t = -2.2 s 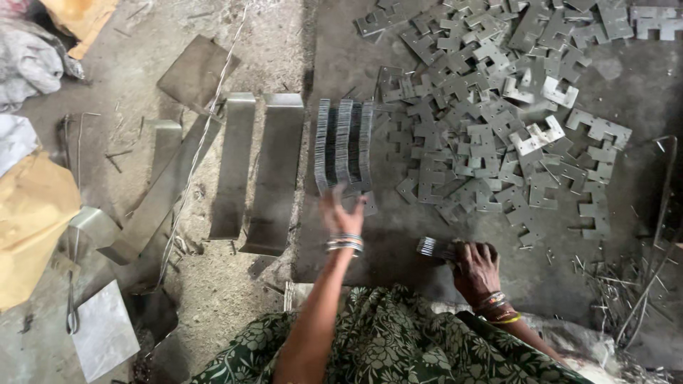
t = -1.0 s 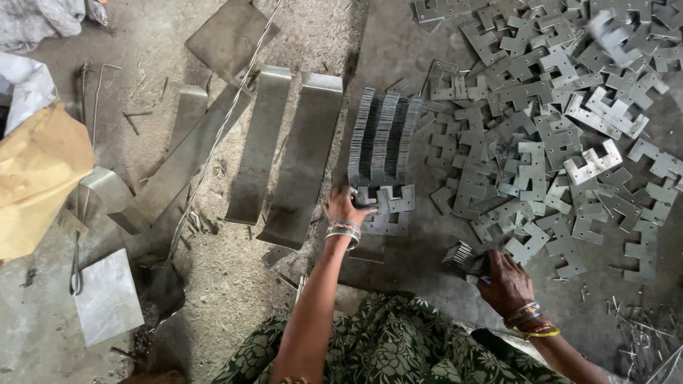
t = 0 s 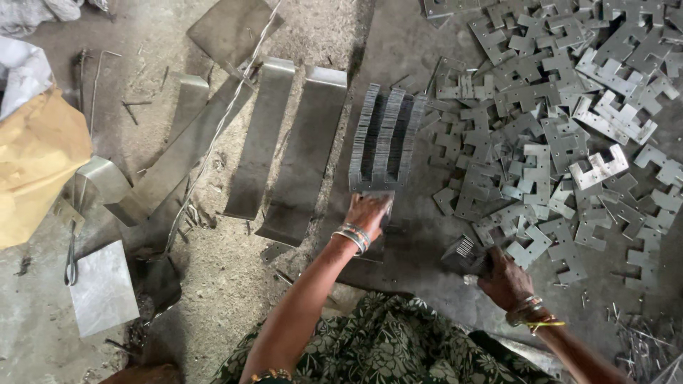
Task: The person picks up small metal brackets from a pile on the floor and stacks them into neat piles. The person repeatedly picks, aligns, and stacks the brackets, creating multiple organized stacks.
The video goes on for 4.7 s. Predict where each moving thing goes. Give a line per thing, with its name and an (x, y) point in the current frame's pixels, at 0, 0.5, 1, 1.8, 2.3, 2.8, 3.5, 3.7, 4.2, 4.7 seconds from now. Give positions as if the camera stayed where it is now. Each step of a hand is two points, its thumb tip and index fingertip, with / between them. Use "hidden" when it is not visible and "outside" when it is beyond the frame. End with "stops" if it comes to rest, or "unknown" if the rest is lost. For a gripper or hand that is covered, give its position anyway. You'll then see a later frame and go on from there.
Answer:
small stack of metal brackets: (466, 256) (371, 212) (377, 180) hidden hidden hidden hidden hidden hidden hidden
thin metal bracket: hidden hidden hidden (388, 133) (390, 132) (377, 100) (141, 52) hidden hidden hidden
left hand: (379, 227)/(391, 194) (357, 175)/(347, 161) (350, 139)/(351, 127) (371, 133)/(357, 129) (373, 136)/(362, 128) (346, 103)/(344, 101) (111, 80)/(106, 83) (79, 105)/(92, 95) (341, 145)/(351, 132) (347, 119)/(360, 117)
right hand: (477, 279)/(485, 254) (389, 228)/(384, 211) (373, 192)/(407, 138) (378, 197)/(406, 150) (380, 195)/(406, 148) (381, 196)/(407, 148) (381, 190)/(411, 137) (388, 196)/(410, 179) (373, 195)/(418, 154) (385, 164)/(431, 133)

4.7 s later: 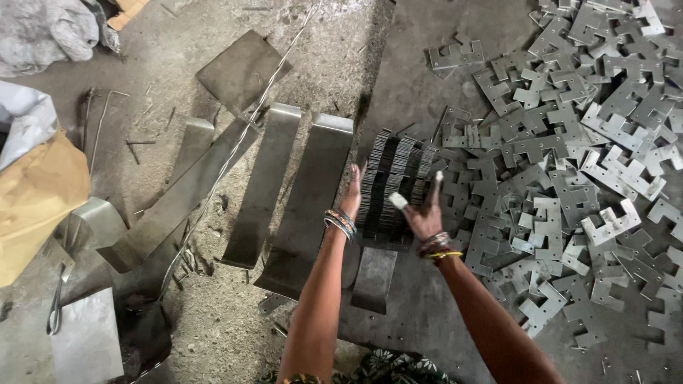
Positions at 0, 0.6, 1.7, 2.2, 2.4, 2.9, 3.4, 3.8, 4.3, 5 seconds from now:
left hand: (353, 166)/(365, 161) (298, 173)/(278, 155) (365, 257)/(379, 245) (366, 272)/(377, 245) (365, 264)/(383, 241) (372, 244)/(374, 218) (434, 265)/(429, 238) (491, 252)/(469, 220) (461, 280)/(474, 285) (467, 315)/(461, 294)
right hand: (391, 211)/(437, 180) (493, 196)/(508, 169) (479, 244)/(491, 210) (518, 299)/(539, 270) (526, 326)/(541, 298) (536, 337)/(554, 311) (472, 290)/(496, 284) (492, 330)/(516, 312) (565, 348)/(569, 329) (540, 333)/(568, 325)

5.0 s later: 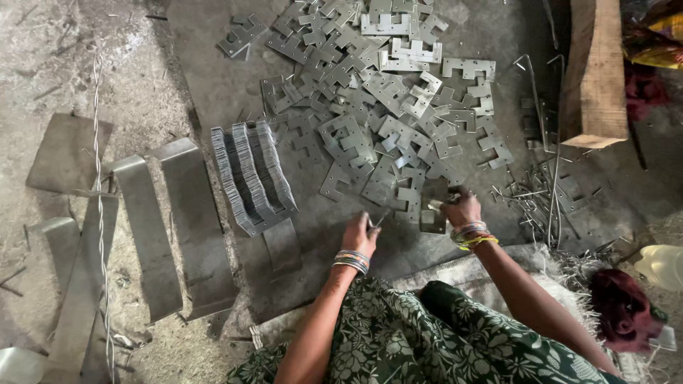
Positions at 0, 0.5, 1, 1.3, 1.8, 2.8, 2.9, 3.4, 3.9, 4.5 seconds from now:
bunch of E-shaped metal brackets: hidden (365, 223) (367, 220) (371, 219) (368, 228) (358, 230) (355, 230) (351, 227) stops
left hand: (381, 229)/(370, 217) (369, 222)/(354, 211) (363, 210)/(359, 208) (367, 217)/(368, 209) (355, 205)/(374, 211) (351, 219)/(358, 214) (339, 215)/(350, 215) (347, 224)/(354, 217) (328, 215)/(352, 214) (330, 219)/(344, 208)
right hand: (433, 206)/(450, 187) (409, 203)/(428, 178) (430, 191)/(423, 169) (433, 204)/(450, 178) (407, 190)/(399, 171) (408, 171)/(411, 152) (406, 173)/(401, 155) (409, 171)/(384, 143) (390, 190)/(374, 181) (404, 193)/(391, 188)

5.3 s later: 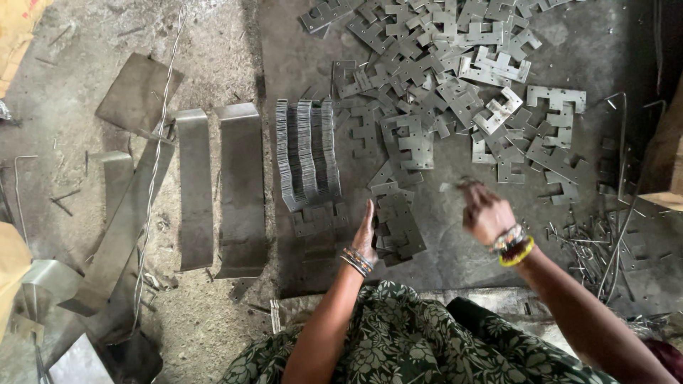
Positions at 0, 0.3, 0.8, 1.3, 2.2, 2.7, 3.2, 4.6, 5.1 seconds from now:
bunch of E-shaped metal brackets: (397, 226) (393, 228) (368, 232) (376, 226) (389, 233) (386, 231) (393, 232) (388, 232) (378, 227)
left hand: (366, 202)/(386, 206) (366, 204)/(375, 204) (359, 223)/(373, 223) (341, 213)/(362, 210) (360, 211)/(389, 211) (359, 211)/(395, 216) (385, 219)/(384, 219) (359, 212)/(377, 210) (365, 222)/(388, 223)
right hand: (470, 202)/(458, 179) (452, 204)/(450, 180) (386, 163)/(402, 123) (456, 210)/(464, 185) (443, 219)/(444, 203) (470, 195)/(451, 179) (516, 204)/(523, 186) (437, 180)/(424, 160) (415, 187)/(409, 167)

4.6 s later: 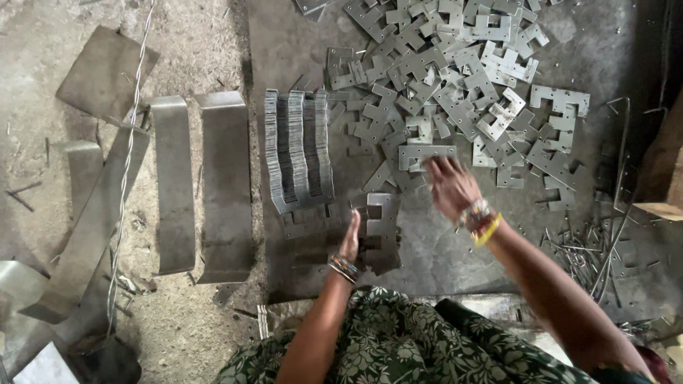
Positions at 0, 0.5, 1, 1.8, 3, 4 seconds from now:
bunch of E-shaped metal brackets: (381, 231) (372, 228) (365, 229) (368, 230) (413, 229) (422, 225)
left hand: (351, 211)/(369, 208) (358, 223)/(381, 223) (349, 222)/(368, 222) (350, 217)/(376, 220) (411, 244)/(412, 227) (393, 208)/(404, 193)
right hand: (436, 183)/(423, 162) (412, 188)/(406, 167) (420, 181)/(416, 165) (419, 176)/(422, 151) (447, 248)/(470, 204) (429, 242)/(446, 207)

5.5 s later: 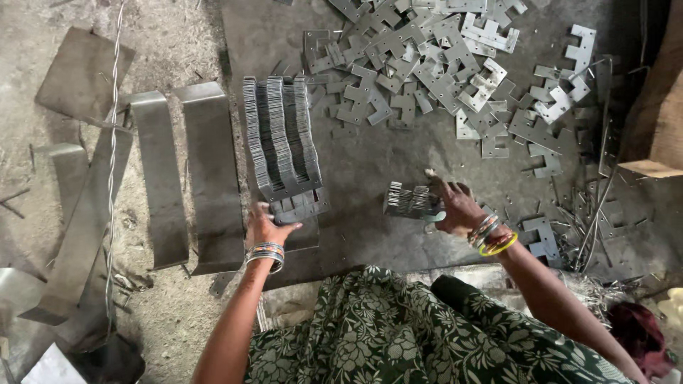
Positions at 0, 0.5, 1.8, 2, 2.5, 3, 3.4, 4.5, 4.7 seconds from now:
bunch of E-shaped metal brackets: (412, 202) (405, 204) (290, 191) (289, 190) hidden hidden hidden hidden hidden
grey E-shaped metal bracket: (477, 214) (477, 214) (477, 214) (477, 214) (477, 214) (477, 214) (477, 214) (479, 207) (481, 195)
left hand: (298, 226)/(267, 207) (301, 215)/(260, 200) (249, 196)/(245, 188) (233, 199)/(227, 191) (231, 167)/(224, 161) (271, 146)/(258, 145) (296, 131)/(294, 124) (392, 199)/(391, 203) (407, 204)/(410, 209)
right hand: (430, 229)/(430, 174) (424, 212)/(425, 192) (314, 212)/(306, 173) (389, 256)/(392, 248) (517, 365)/(509, 344) (531, 372)/(522, 350) (473, 330)/(468, 312) (469, 220)/(476, 204) (471, 212)/(472, 197)

